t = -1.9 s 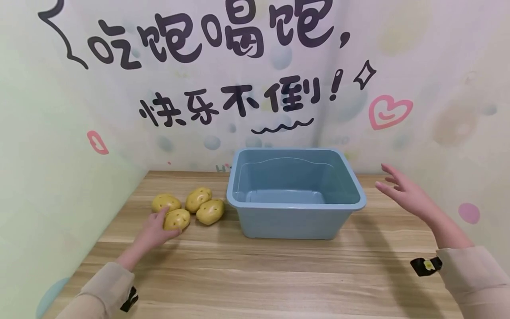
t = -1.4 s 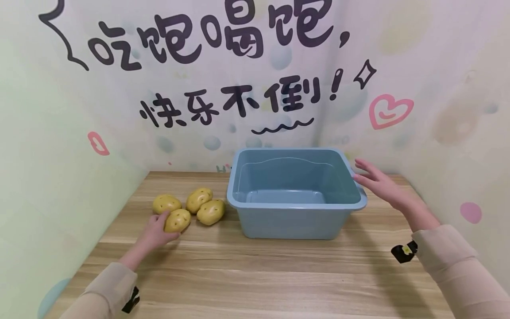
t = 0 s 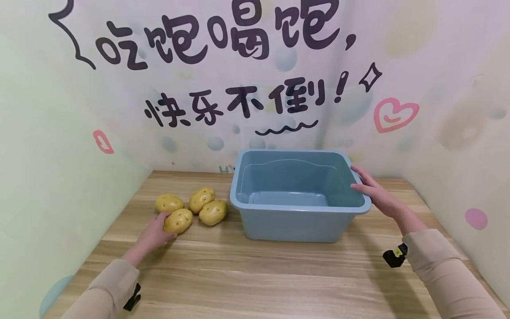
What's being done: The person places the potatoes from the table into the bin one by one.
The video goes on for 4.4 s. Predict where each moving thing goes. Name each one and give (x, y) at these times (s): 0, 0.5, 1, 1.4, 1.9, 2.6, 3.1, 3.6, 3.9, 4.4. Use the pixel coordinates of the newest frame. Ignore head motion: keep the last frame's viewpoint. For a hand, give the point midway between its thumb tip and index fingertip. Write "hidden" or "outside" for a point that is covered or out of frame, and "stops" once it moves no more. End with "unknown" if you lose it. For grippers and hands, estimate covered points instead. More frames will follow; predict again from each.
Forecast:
yellow potato: (178, 222) (178, 222) (178, 222) (178, 222) (179, 220) (179, 220) (178, 220) (179, 219) (177, 215) (176, 205)
left hand: (172, 225) (171, 225) (171, 225) (171, 225) (175, 222) (178, 218) (177, 220) (179, 219) (176, 215) (177, 204)

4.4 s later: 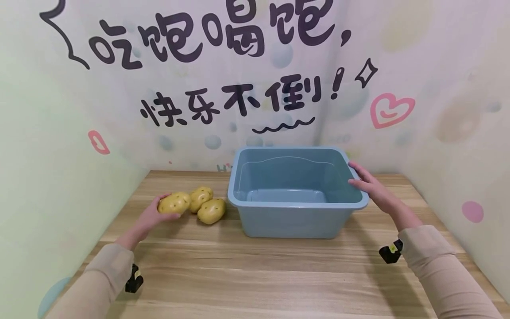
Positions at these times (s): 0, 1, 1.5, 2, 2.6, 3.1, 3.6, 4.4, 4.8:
yellow potato: (174, 205) (181, 180) (184, 170) (190, 159) (198, 145) (205, 137) (223, 135) (250, 131) (261, 133)
left hand: (175, 203) (182, 180) (185, 169) (190, 159) (198, 145) (205, 136) (222, 133) (249, 131) (261, 133)

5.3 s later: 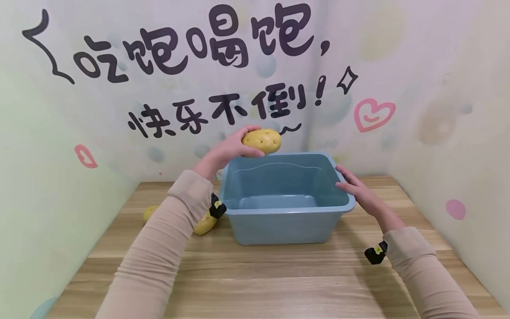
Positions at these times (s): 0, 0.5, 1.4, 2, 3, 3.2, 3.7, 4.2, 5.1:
yellow potato: (261, 142) (271, 145) (275, 151) (270, 155) (279, 198) (280, 207) stops
left hand: (262, 141) (271, 145) (275, 149) (271, 153) (268, 152) (264, 149) (238, 139) (211, 147) (181, 179)

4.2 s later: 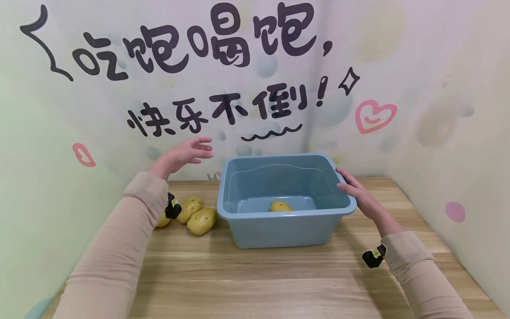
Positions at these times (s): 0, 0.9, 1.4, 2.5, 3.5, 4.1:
left hand: (212, 147) (181, 178) (169, 189) (162, 204) (160, 213) (160, 215)

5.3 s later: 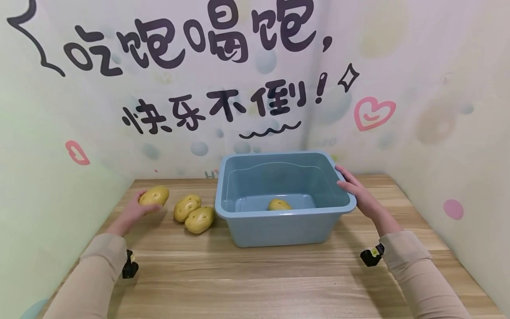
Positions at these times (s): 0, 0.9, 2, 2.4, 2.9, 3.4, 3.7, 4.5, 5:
yellow potato: (154, 198) (161, 185) (165, 170) (167, 164) (176, 158) (191, 150) (201, 148) (218, 145) (231, 145)
left hand: (155, 197) (161, 185) (166, 169) (167, 164) (177, 157) (191, 150) (202, 148) (218, 145) (232, 146)

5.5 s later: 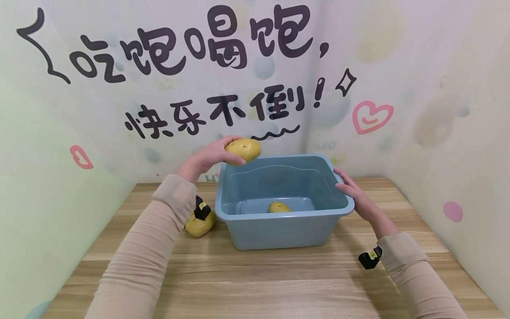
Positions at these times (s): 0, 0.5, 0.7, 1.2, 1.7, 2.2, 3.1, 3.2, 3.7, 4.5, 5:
yellow potato: (243, 151) (254, 153) (257, 154) (262, 157) (268, 160) (269, 159) (255, 215) stops
left hand: (244, 150) (255, 153) (257, 153) (264, 157) (270, 160) (271, 158) (269, 152) (266, 150) (234, 147) (189, 163) (185, 182)

